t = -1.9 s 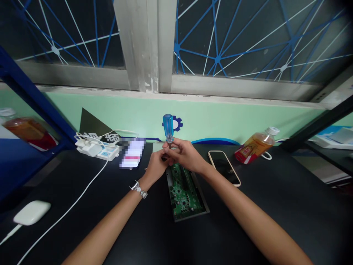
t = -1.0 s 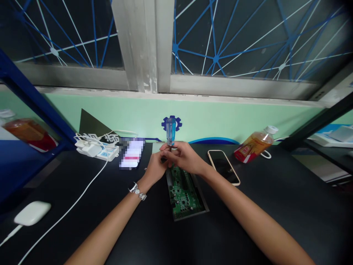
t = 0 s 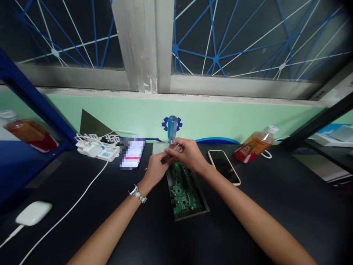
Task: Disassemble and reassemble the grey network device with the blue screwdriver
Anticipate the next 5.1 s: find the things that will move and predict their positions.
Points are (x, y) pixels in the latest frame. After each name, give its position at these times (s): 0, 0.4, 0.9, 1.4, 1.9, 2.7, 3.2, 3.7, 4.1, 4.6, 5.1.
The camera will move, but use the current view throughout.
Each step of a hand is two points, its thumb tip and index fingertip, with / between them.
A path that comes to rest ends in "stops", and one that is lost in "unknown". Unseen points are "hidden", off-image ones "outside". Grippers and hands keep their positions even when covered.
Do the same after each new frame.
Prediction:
blue-handled screwdriver: (172, 139) (173, 137) (192, 134) (208, 159) (207, 161) (209, 162) (207, 161) (211, 160) (210, 161) (213, 157) (206, 172)
left hand: (174, 159)/(176, 157) (171, 158)/(172, 157) (164, 167)/(165, 162) (170, 177)/(171, 175) (170, 175)/(171, 172) (168, 173)/(168, 174) (167, 174)/(169, 174) (149, 170)/(152, 170) (153, 171)/(156, 169) (149, 169)/(153, 171) (162, 167)/(167, 162)
right hand: (168, 150)/(170, 152) (170, 149)/(167, 147) (184, 144)/(184, 144) (196, 164)/(203, 161) (197, 164)/(203, 163) (196, 165)/(204, 163) (197, 164)/(203, 162) (198, 163)/(205, 161) (197, 163)/(204, 162) (207, 154)/(208, 162) (201, 170)/(205, 175)

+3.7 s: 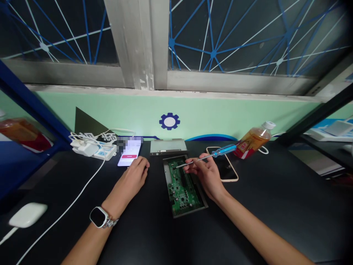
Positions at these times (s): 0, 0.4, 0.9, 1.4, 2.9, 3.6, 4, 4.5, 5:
blue-handled screwdriver: (208, 156) (207, 157) (210, 154) (204, 169) (194, 154) stops
green circuit board: (183, 185) (183, 185) (183, 185) (183, 185) (173, 184) (178, 178) (177, 175) (181, 170) (178, 176)
left hand: (146, 168)/(150, 168) (150, 169)/(154, 167) (146, 167)/(151, 169) (160, 164)/(164, 159) (163, 152)/(167, 154) (175, 170)/(176, 159) (171, 168)/(170, 156) (162, 163)/(164, 152) (169, 168)/(161, 159)
right hand: (196, 159)/(202, 158) (195, 160)/(201, 159) (205, 151)/(205, 158) (199, 167)/(203, 172) (175, 175)/(180, 179) (185, 168)/(181, 175) (191, 171)/(183, 164) (190, 167)/(184, 164) (185, 170)/(176, 164)

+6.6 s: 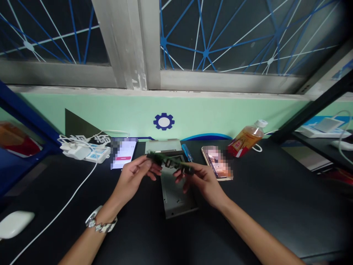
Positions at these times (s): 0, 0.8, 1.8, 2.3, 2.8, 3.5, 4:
green circuit board: (171, 163) (173, 179) (175, 168) (177, 178) (172, 178) (170, 175) (173, 177)
left hand: (153, 162)/(157, 162) (165, 172)/(166, 162) (158, 165)/(162, 159) (162, 176)/(170, 169) (167, 176)/(170, 164) (165, 194)/(174, 172) (158, 184)/(157, 149)
right hand: (185, 172)/(177, 171) (177, 187)/(172, 161) (183, 173)/(176, 160) (176, 177)/(169, 165) (175, 176)/(170, 165) (182, 174)/(178, 159) (189, 166)/(179, 157)

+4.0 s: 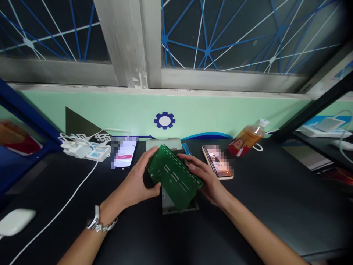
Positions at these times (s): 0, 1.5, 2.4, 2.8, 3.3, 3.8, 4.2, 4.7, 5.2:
green circuit board: (174, 176) (169, 163) (174, 168) (172, 170) (163, 170) (164, 168) (163, 168) (164, 168) (166, 169)
left hand: (159, 183)/(158, 148) (154, 161)/(154, 159) (158, 167)/(161, 163) (163, 168)/(168, 165) (169, 169)/(169, 159) (171, 169)/(167, 160) (168, 166)/(164, 158) (171, 169)/(165, 159) (172, 170)/(168, 159)
right hand: (190, 165)/(180, 156) (181, 171)/(177, 158) (187, 177)/(183, 154) (179, 207)/(179, 158) (174, 212)/(171, 166) (175, 206)/(173, 182) (174, 206)/(172, 204) (178, 206)/(176, 205) (176, 208)/(175, 210)

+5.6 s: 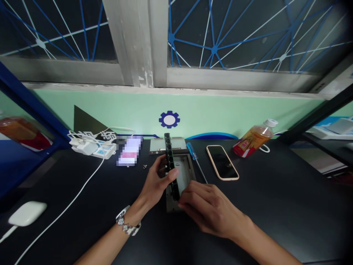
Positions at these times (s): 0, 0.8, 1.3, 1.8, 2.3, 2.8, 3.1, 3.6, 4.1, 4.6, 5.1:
green circuit board: (172, 167) (173, 168) (180, 170) (185, 175) (189, 169) (182, 182) (182, 168) (173, 170) (173, 175) (183, 168) (181, 173)
grey metal device chassis: (182, 180) (182, 180) (182, 180) (178, 189) (183, 182) (186, 201) stops
left hand: (178, 169)/(173, 158) (180, 169)/(174, 158) (165, 162)/(169, 154) (178, 174)/(181, 158) (180, 181)/(186, 170) (177, 172)/(181, 164) (168, 164)/(169, 161) (159, 160)/(162, 162) (172, 168)/(170, 171) (165, 167)/(171, 167) (170, 172)/(166, 156)
right hand: (182, 207)/(180, 210) (181, 209)/(180, 202) (190, 172)/(190, 162) (184, 175)/(179, 164) (190, 167)/(188, 161) (181, 182)/(174, 172) (186, 178)/(180, 176) (187, 171)/(188, 174) (179, 178)/(177, 176) (197, 160)/(195, 161) (189, 182)/(187, 163)

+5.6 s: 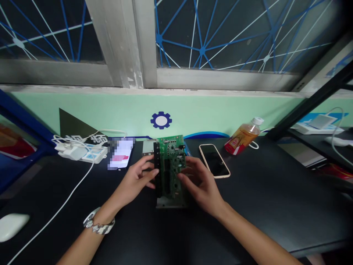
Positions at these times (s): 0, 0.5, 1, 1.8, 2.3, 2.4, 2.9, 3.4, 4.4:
green circuit board: (170, 170) (168, 169) (170, 176) (171, 164) (170, 177) (171, 174) (171, 170) (166, 175) (178, 179)
left hand: (159, 171)/(158, 156) (165, 174)/(162, 169) (169, 177)/(164, 159) (155, 166)/(157, 169) (151, 165)/(156, 162) (154, 169)/(158, 162) (159, 170)/(164, 162) (162, 171)/(167, 160) (163, 179)/(170, 164)
right hand: (180, 177)/(182, 160) (173, 178)/(176, 175) (172, 177)/(173, 182) (180, 172)/(190, 180) (185, 171)/(180, 155) (186, 173)/(180, 153) (174, 207)/(178, 155) (165, 218)/(172, 161) (172, 187)/(171, 159)

